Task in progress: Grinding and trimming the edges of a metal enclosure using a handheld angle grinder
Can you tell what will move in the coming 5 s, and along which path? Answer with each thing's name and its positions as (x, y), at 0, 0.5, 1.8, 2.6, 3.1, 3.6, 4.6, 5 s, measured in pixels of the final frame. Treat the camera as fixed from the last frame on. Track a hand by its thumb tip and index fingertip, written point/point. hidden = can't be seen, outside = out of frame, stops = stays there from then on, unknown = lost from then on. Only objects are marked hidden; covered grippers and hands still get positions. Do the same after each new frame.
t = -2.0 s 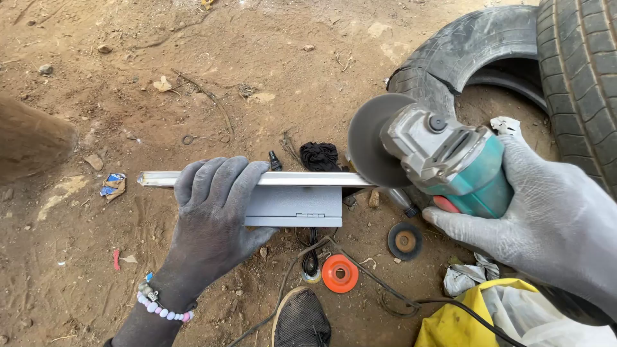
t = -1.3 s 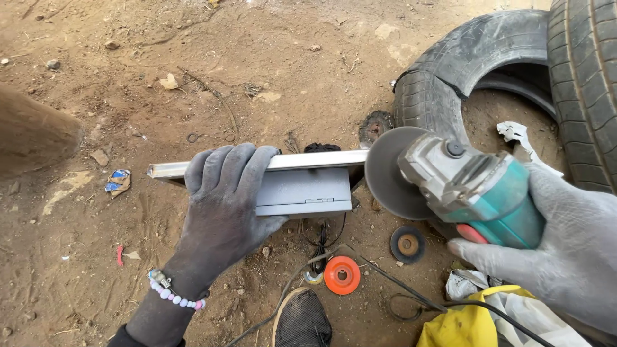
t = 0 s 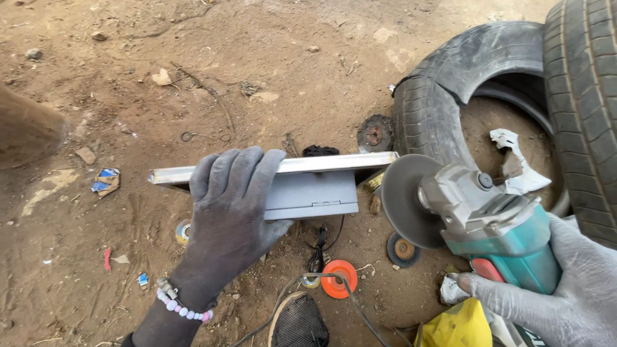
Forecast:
teal angle grinder: (499, 229) (493, 222) (481, 211) (479, 155) (477, 154) (469, 156) (465, 160) (473, 155)
left hand: (291, 212)/(277, 155) (299, 207)/(282, 157) (300, 208)/(285, 158) (300, 215)/(285, 161) stops
right hand: (466, 272)/(492, 212) (459, 267)/(478, 200) (478, 236)/(498, 187) (447, 203)/(508, 159) (445, 199)/(501, 170) (438, 199)/(497, 163) (435, 201)/(500, 180) (443, 197)/(497, 165)

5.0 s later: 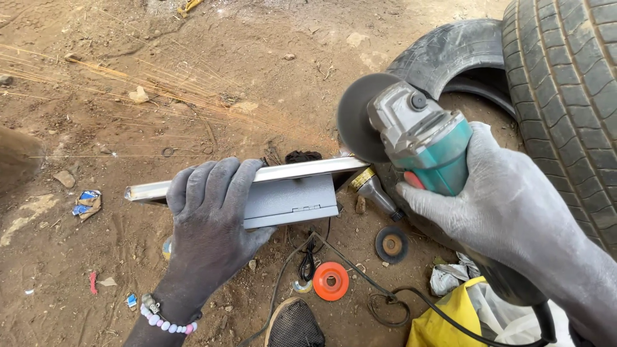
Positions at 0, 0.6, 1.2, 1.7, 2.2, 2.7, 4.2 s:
teal angle grinder: (430, 147) (425, 165) (427, 145) (428, 145) (424, 148) (468, 138) (444, 231)
left hand: (280, 216)/(256, 164) (274, 221)/(254, 159) (279, 217)/(257, 165) (282, 220)/(257, 168) (282, 220)/(256, 172) (267, 221)/(253, 176) (273, 225)/(259, 173)
right hand: (406, 189)/(454, 154) (404, 209)/(443, 168) (410, 192)/(463, 162) (411, 189)/(461, 153) (405, 190)/(464, 160) (431, 184)/(476, 125) (421, 284)/(440, 205)

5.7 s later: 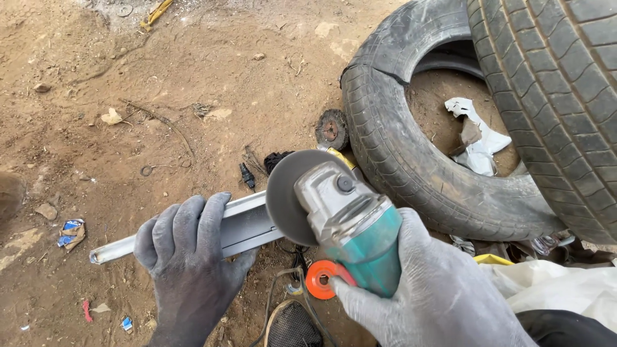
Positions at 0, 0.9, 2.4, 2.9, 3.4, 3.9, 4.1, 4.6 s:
teal angle grinder: (359, 231) (365, 222) (351, 240) (429, 182) (408, 140) (384, 156) stops
left hand: (251, 235)/(222, 199) (252, 235)/(221, 198) (257, 230)/(223, 204) (246, 240)/(217, 199) (238, 237)/(216, 197) (239, 238)/(217, 196) (240, 236)/(217, 195) (244, 235)/(215, 196)
right hand: (336, 277)/(373, 206) (328, 269)/(373, 202) (324, 290)/(376, 240) (369, 228)/(421, 172) (384, 191)/(437, 130) (366, 203)/(414, 149) stops

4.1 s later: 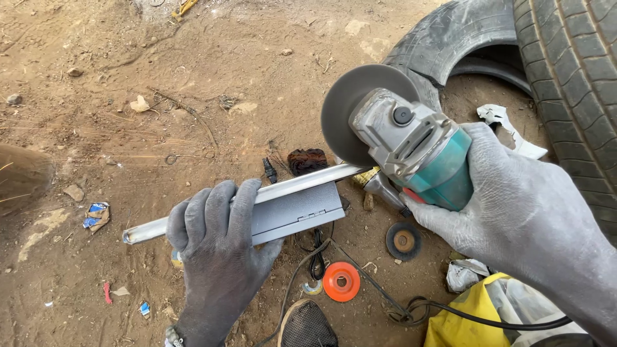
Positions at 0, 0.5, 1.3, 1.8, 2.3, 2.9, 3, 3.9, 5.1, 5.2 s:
teal angle grinder: (426, 156) (430, 155) (474, 131) (439, 136) (451, 136) (457, 128) (455, 128) (424, 141) (418, 150) (422, 141)
grey metal enclosure: (255, 212) (255, 213) (252, 199) (254, 205) (252, 207) stops
left hand: (273, 228)/(255, 186) (277, 228)/(253, 186) (274, 219)/(248, 172) (277, 220)/(250, 177) (272, 229)/(250, 180) (269, 229)/(251, 184) (270, 231)/(249, 179) (273, 228)/(250, 184) stops
right hand: (407, 203)/(458, 153) (412, 203)/(462, 153) (427, 183)/(484, 131) (420, 183)/(482, 155) (429, 187)/(491, 150) (417, 176)/(478, 140) (414, 167)/(478, 122) (410, 191)/(469, 148) (395, 198)/(444, 155) (403, 192)/(462, 146)

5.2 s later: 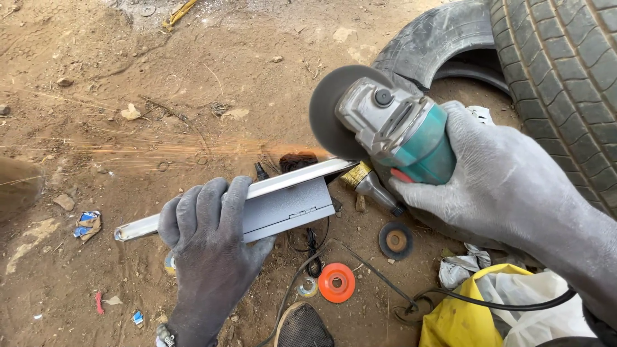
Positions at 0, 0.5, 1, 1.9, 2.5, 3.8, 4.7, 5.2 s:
teal angle grinder: (408, 138) (448, 130) (467, 138) (450, 202) (451, 212) (450, 180) (461, 178) (485, 168)
right hand: (392, 187)/(446, 142) (424, 179)/(470, 123) (444, 201)/(459, 127) (441, 263)/(445, 189) (465, 266)/(467, 187) (437, 234)/(450, 165) (445, 233)/(454, 169) (472, 226)/(488, 157)

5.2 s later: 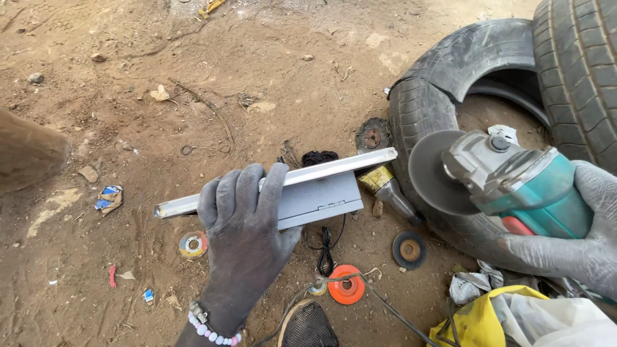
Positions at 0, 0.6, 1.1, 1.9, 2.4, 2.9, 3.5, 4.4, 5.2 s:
teal angle grinder: (523, 185) (481, 181) (488, 169) (501, 147) (469, 163) (458, 165) (460, 167) (452, 177) (469, 149)
grey metal enclosure: (281, 196) (280, 197) (280, 196) (280, 197) (278, 199) (278, 199) (278, 198) (271, 189) (274, 194)
left hand: (295, 223)/(279, 168) (291, 222)/(280, 172) (289, 223)/(278, 170) (291, 222)/(280, 173) (292, 222)/(281, 174) (292, 220)/(281, 173) (291, 219)/(282, 173) (295, 214)/(272, 157) (291, 220)/(275, 167)
right hand: (503, 242)/(525, 174) (458, 234)/(482, 173) unknown

